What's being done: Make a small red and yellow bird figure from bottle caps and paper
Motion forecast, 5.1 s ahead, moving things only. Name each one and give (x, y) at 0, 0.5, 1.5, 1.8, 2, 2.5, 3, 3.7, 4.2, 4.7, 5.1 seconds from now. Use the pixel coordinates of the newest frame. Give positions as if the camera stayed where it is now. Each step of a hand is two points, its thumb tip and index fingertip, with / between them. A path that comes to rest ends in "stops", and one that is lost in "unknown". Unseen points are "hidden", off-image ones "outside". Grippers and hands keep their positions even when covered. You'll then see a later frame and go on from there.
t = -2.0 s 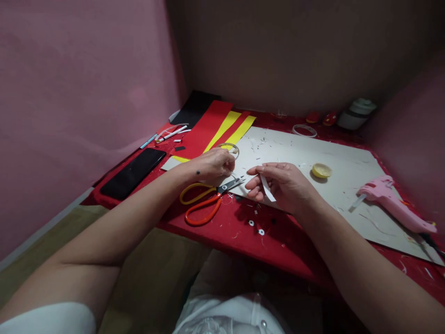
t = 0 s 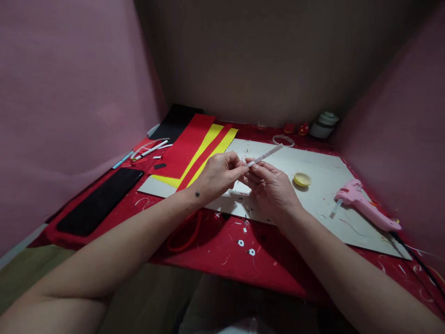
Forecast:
left hand: (248, 168)/(241, 174) (246, 170)/(241, 175) (247, 169)/(240, 177) (246, 166)/(239, 176) (245, 166)/(239, 176) (244, 173)/(242, 176) (239, 174)/(240, 161) (239, 175)/(240, 162) (196, 206)/(190, 199) (225, 186)/(221, 178) (240, 174)/(238, 167)

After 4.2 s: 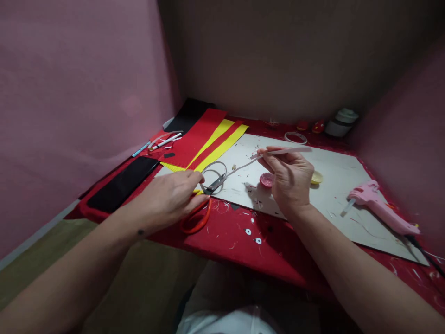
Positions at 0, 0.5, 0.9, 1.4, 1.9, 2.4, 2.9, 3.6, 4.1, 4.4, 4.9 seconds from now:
scissors with red and yellow handles: (203, 199) (203, 199) (203, 199) (203, 199) (203, 199) (203, 199) (203, 199) (201, 201) (213, 210) (223, 218) (235, 215)
narrow red and white paper strip: (284, 151) (281, 151) (281, 150) (279, 153) (278, 154) (278, 154) (278, 157) (284, 155) (282, 156) (280, 159) (279, 163)
thin coil of white double-sided tape: (214, 174) hidden hidden hidden hidden hidden hidden (213, 179) (214, 180) (209, 184) (212, 184)
left hand: (207, 193)/(201, 187) (236, 176)/(232, 169) (251, 167)/(248, 159) (248, 170)/(247, 167) (247, 170)/(246, 168) (247, 170)/(246, 171) (246, 169)/(244, 171) (197, 210)/(190, 207) unknown
right hand: (265, 151)/(268, 150) (262, 152)/(268, 149) (261, 154)/(267, 151) (260, 155)/(265, 152) (258, 156)/(264, 152) (258, 156)/(264, 153) (247, 163)/(250, 163) (258, 158)/(261, 160) (255, 159)/(258, 160) (255, 160)/(257, 162) (254, 164)/(260, 164)

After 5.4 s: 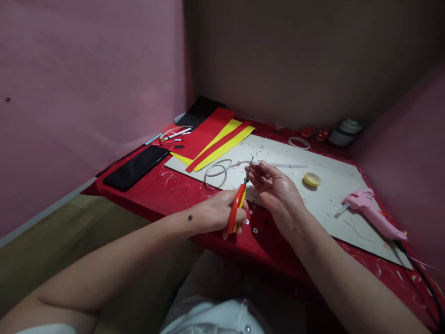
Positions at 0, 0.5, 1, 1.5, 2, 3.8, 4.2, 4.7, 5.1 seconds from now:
scissors with red and yellow handles: (239, 199) (239, 197) (234, 191) (226, 166) (226, 163) hidden (212, 151) (214, 143) (214, 143)
narrow red and white paper strip: (280, 165) (280, 167) (280, 166) (284, 162) (295, 161) (293, 160) (289, 160) (295, 157) (292, 153)
left hand: (244, 220)/(247, 215) (244, 215)/(245, 215) (246, 207)/(242, 212) (240, 174)/(241, 176) (233, 169)/(233, 173) unknown
right hand: (258, 162)/(262, 163) (258, 162)/(261, 163) (259, 163)/(263, 163) (264, 161)/(267, 160) (274, 159)/(277, 157) (270, 159)/(272, 160) (269, 160)/(269, 161) (269, 159)/(270, 160) (275, 155)/(276, 159)

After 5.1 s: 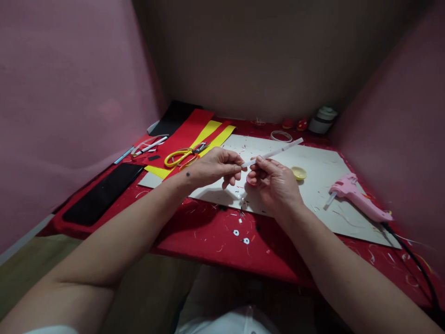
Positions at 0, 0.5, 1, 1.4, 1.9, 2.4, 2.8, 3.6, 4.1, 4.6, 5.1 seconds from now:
narrow red and white paper strip: (273, 153) (275, 151) (270, 155) (260, 156) (256, 160) (257, 160) (255, 161) (251, 164) stops
left hand: (246, 172)/(244, 172) (247, 165)/(244, 173) (246, 169)/(244, 175) (242, 170)/(239, 173) (242, 170)/(239, 175) (236, 173)/(233, 173) (234, 176)/(238, 161) (237, 166)/(237, 166) (241, 165)/(241, 168) (239, 166)/(243, 171) (241, 166)/(242, 172)
right hand: (256, 157)/(257, 161) (255, 157)/(256, 161) (252, 159)/(256, 163) (249, 158)/(250, 166) (245, 162)/(247, 169) (249, 161)/(254, 165) (252, 159)/(256, 164) (244, 163)/(245, 168) stops

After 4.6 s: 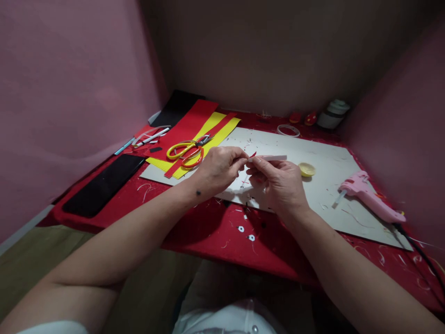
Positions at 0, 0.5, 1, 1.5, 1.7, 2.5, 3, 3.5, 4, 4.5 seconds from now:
narrow red and white paper strip: (261, 159) (261, 159) (263, 152) (261, 152) (261, 152) (254, 161) (248, 167) stops
white tape backing strip: hidden hidden (239, 142) (260, 228) (284, 318) hidden hidden hidden hidden hidden
left hand: (245, 160)/(249, 165) (248, 160)/(249, 167) (222, 131)/(220, 140) (245, 215)/(245, 222) (254, 230)/(254, 241) (242, 162)/(245, 167) (245, 171)/(243, 175) stops
right hand: (252, 156)/(252, 160) (252, 157)/(253, 161) (262, 150)/(263, 157) (263, 149)/(263, 156) (261, 151)/(261, 156) (243, 171)/(244, 169) (250, 163)/(253, 168) (261, 166)/(255, 163) (252, 167)/(245, 168) (253, 167)/(244, 169)

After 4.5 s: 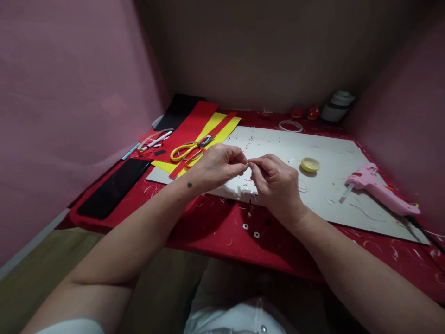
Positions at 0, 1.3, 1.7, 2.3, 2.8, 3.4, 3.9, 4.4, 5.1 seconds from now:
narrow red and white paper strip: (248, 163) (237, 158) (241, 165) (235, 177) (238, 172) (232, 175) (234, 176) (234, 168) (227, 174)
yellow bottle cap: (310, 165) (310, 165) (310, 165) (307, 165) (307, 165) (309, 165) (310, 164) (311, 165) (316, 158)
left hand: (244, 169)/(245, 171) (239, 162)/(241, 160) (238, 164)/(242, 165) (239, 156)/(239, 157) (241, 166)/(241, 164) (231, 160)/(233, 162) (234, 162)/(234, 162) (231, 162)/(233, 160) (230, 150)/(234, 149)

